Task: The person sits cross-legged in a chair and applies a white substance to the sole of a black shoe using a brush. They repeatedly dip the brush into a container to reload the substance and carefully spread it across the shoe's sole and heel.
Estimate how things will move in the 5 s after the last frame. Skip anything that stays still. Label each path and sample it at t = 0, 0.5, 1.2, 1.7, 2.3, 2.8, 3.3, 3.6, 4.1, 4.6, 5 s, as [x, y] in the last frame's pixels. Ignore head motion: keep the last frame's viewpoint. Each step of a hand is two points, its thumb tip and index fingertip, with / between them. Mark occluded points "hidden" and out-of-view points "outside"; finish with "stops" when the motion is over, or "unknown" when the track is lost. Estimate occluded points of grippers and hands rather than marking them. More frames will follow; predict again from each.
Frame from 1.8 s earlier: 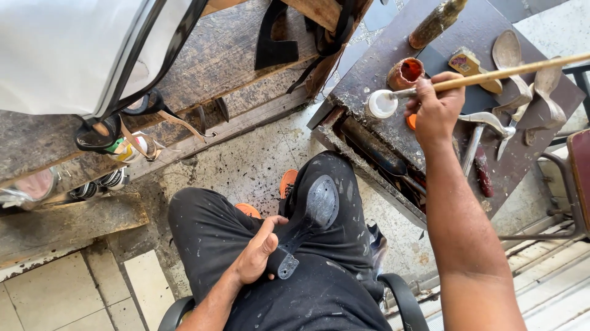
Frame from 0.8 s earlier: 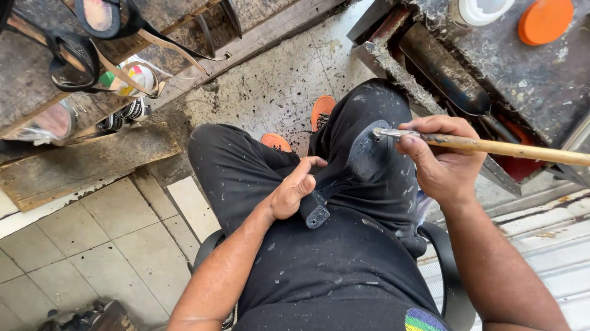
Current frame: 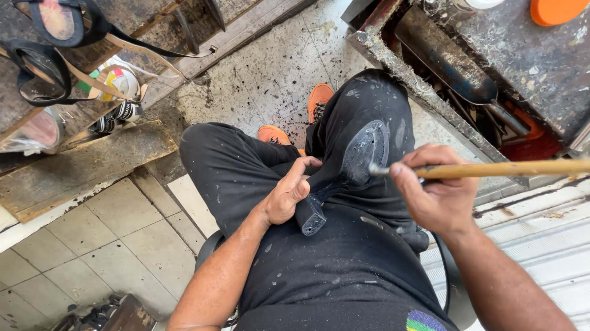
long wooden-handled brush: [493, 169] [494, 135] [489, 175] [486, 197] [489, 215] [491, 149] [492, 132] [487, 124] [469, 135] [487, 191] [491, 167]
right hand: [394, 166]/[409, 167] [405, 121]/[422, 126] [404, 158]/[418, 163] [387, 192]/[401, 196] [402, 173]/[413, 183] [409, 126]/[430, 131] [407, 122]/[427, 123] [402, 126]/[422, 124] [371, 175]/[385, 168] [408, 175]/[420, 186] [414, 161]/[436, 153]

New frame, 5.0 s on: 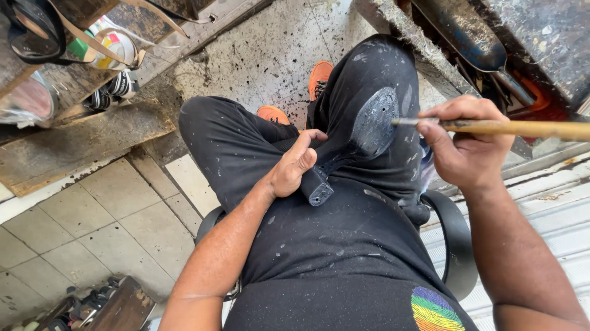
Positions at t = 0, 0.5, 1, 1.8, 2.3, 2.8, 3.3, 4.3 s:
long wooden-handled brush: [500, 127] [507, 91] [486, 175] [492, 177] [508, 140] [515, 112] [509, 108] [466, 111]
left hand: [311, 151]/[324, 137] [311, 150]/[324, 138] [309, 150]/[323, 138] [310, 150]/[324, 140] [309, 151]/[323, 139] [311, 151]/[324, 139] [312, 150]/[322, 138] [289, 192]/[305, 135]
right hand: [421, 124]/[444, 115] [416, 97]/[436, 95] [400, 168]/[413, 168] [400, 154]/[409, 167] [414, 116]/[423, 125] [422, 98]/[438, 96] [407, 93]/[425, 100] [398, 106]/[418, 110]

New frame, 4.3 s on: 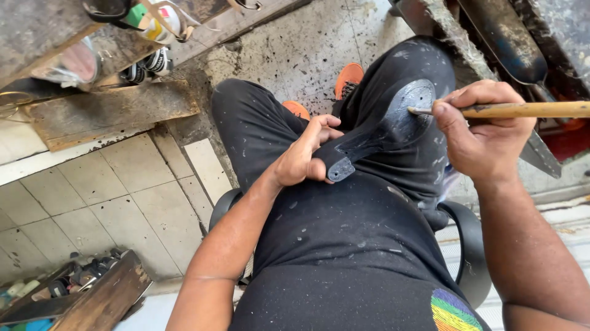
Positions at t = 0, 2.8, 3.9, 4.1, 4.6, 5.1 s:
long wooden-handled brush: [507, 110] [466, 172] [382, 256] [365, 204] [364, 238] [368, 246]
black high-heeled shoe sole: [375, 134] [280, 219] [277, 235] [273, 238] [286, 225] [286, 230]
left hand: [321, 170]/[338, 123] [272, 112]/[273, 134] [277, 132]/[262, 138] [272, 141]/[266, 145] [282, 121]/[266, 135] [291, 130]/[271, 140]
right hand: [437, 101]/[458, 106] [447, 189]/[453, 159] [332, 270]/[342, 256] [326, 230]/[336, 204] [290, 208]/[310, 212] [292, 214]/[310, 219]

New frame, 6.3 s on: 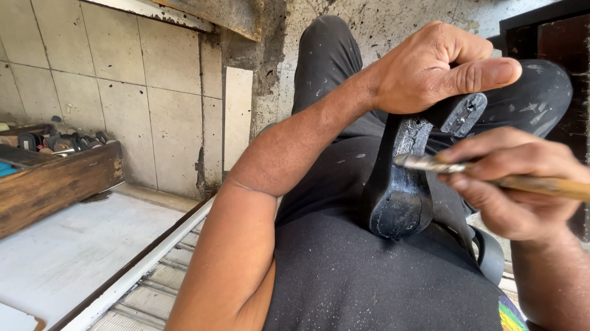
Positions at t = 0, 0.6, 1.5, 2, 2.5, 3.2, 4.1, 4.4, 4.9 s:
long wooden-handled brush: [516, 181] [502, 197] [507, 163] [507, 203] [503, 186] [498, 189] [507, 183] [504, 189] [502, 181]
left hand: [511, 69]/[448, 78] [505, 68]/[446, 78] [501, 69]/[441, 80] [496, 62]/[434, 71] [480, 58]/[427, 75] [476, 64]/[423, 77] [490, 71]/[432, 79] stops
right hand: [452, 181]/[472, 174] [440, 205]/[473, 193] [450, 164]/[480, 153] [447, 212]/[466, 204] [432, 147]/[457, 154] [417, 164]/[435, 168] [465, 188]/[498, 170] [457, 184]/[493, 176] [446, 160]/[480, 167]

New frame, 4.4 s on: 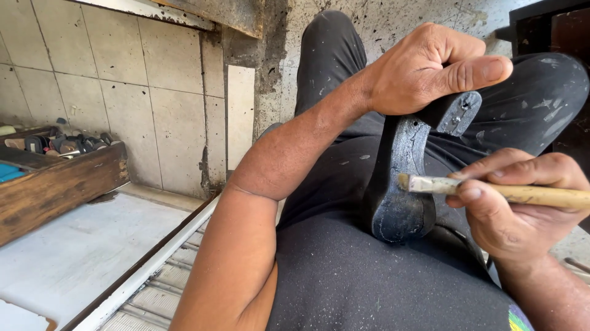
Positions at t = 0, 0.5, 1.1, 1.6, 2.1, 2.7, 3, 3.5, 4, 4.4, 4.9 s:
long wooden-handled brush: [516, 193] [514, 184] [497, 198] [509, 186] [499, 271] outside outside outside outside outside outside
black high-heeled shoe sole: [405, 167] [405, 168] [403, 164] [401, 160] [397, 157] [388, 148] [393, 138] [394, 135] [396, 137] [406, 140] [409, 146]
left hand: [501, 67]/[438, 74] [502, 67]/[439, 77] [488, 58]/[438, 84] [482, 56]/[438, 86] [458, 57]/[411, 79] [438, 40]/[423, 90] [435, 33]/[425, 79] [442, 31]/[428, 77] [447, 35]/[433, 78] [463, 32]/[448, 75] [459, 47]/[436, 88]
right hand: [466, 187]/[504, 179] [454, 162]/[491, 169] [421, 143]/[446, 155] [444, 187]/[471, 179] [423, 251]/[425, 252] outside outside outside outside outside [540, 173]/[550, 155]

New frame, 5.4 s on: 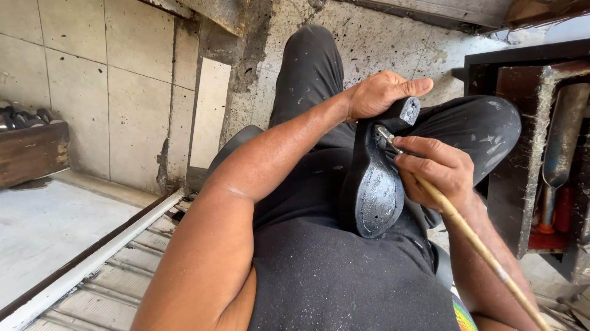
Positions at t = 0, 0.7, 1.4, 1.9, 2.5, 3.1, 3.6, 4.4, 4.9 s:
long wooden-handled brush: [456, 219] [478, 180] [477, 190] [476, 183] [479, 172] [507, 215] [551, 195] [555, 205] [526, 244]
black high-heeled shoe sole: [374, 167] [372, 168] [371, 173] [373, 177] [378, 177] [377, 171] [379, 171] [336, 96] outside
left hand: [432, 83]/[395, 111] [428, 85]/[388, 110] [428, 91]/[390, 115] [438, 92]/[401, 118] [454, 88]/[410, 112] [441, 88]/[406, 121] [452, 87]/[409, 107] [306, 72]/[323, 73] outside
right hand: [400, 158]/[396, 164] [401, 141]/[423, 142] [401, 149]/[424, 153] [399, 155]/[418, 155] [420, 146]/[442, 151] [444, 173]/[461, 183] [458, 155]/[473, 166] [515, 165]/[522, 174] [511, 212]/[518, 223]

